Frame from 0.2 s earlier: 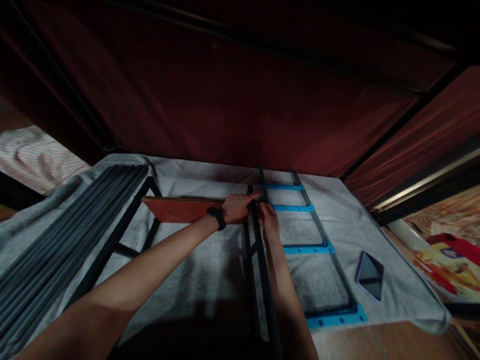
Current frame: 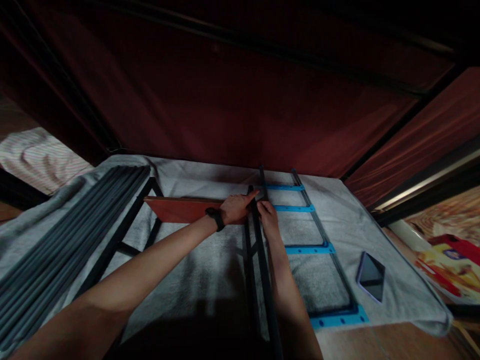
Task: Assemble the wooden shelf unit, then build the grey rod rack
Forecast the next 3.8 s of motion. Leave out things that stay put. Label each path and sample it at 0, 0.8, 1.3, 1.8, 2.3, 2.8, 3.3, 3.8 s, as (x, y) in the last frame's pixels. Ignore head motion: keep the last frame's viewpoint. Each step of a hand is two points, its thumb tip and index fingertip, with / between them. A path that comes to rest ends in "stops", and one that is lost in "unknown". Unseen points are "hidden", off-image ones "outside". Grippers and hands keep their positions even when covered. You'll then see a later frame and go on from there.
wooden shelf unit with black metal frame: (189, 266) (194, 269) (193, 278) (188, 278) stops
left hand: (250, 209)/(257, 192) (232, 209)/(232, 206) (133, 186)/(139, 192) (135, 203)/(140, 206) (132, 207)/(134, 210) (134, 203)/(137, 209) (129, 206)/(135, 205) (133, 206)/(132, 209)
right hand: (258, 203)/(256, 204) (256, 200)/(252, 204) (254, 203)/(251, 213) (257, 208)/(252, 209) unknown

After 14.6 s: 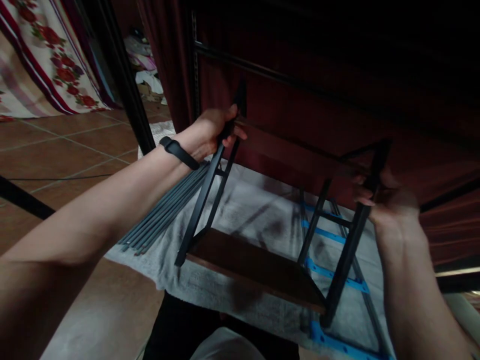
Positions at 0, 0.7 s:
left hand: (229, 110)/(240, 129) (206, 160)/(226, 166)

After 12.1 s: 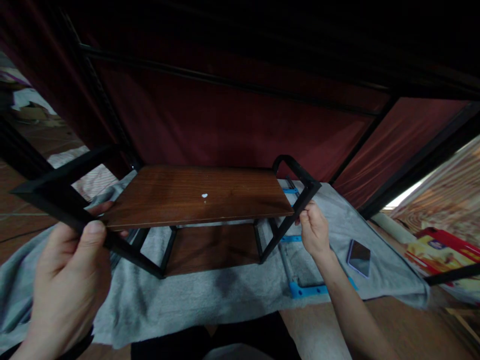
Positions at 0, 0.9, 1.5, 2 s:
left hand: (110, 219)/(106, 203) (110, 222)/(107, 204) (96, 229)/(98, 211) (91, 231)/(101, 213)
right hand: (301, 211)/(297, 218) (299, 203)/(295, 208) (305, 211)/(298, 216) (304, 217)/(296, 211)

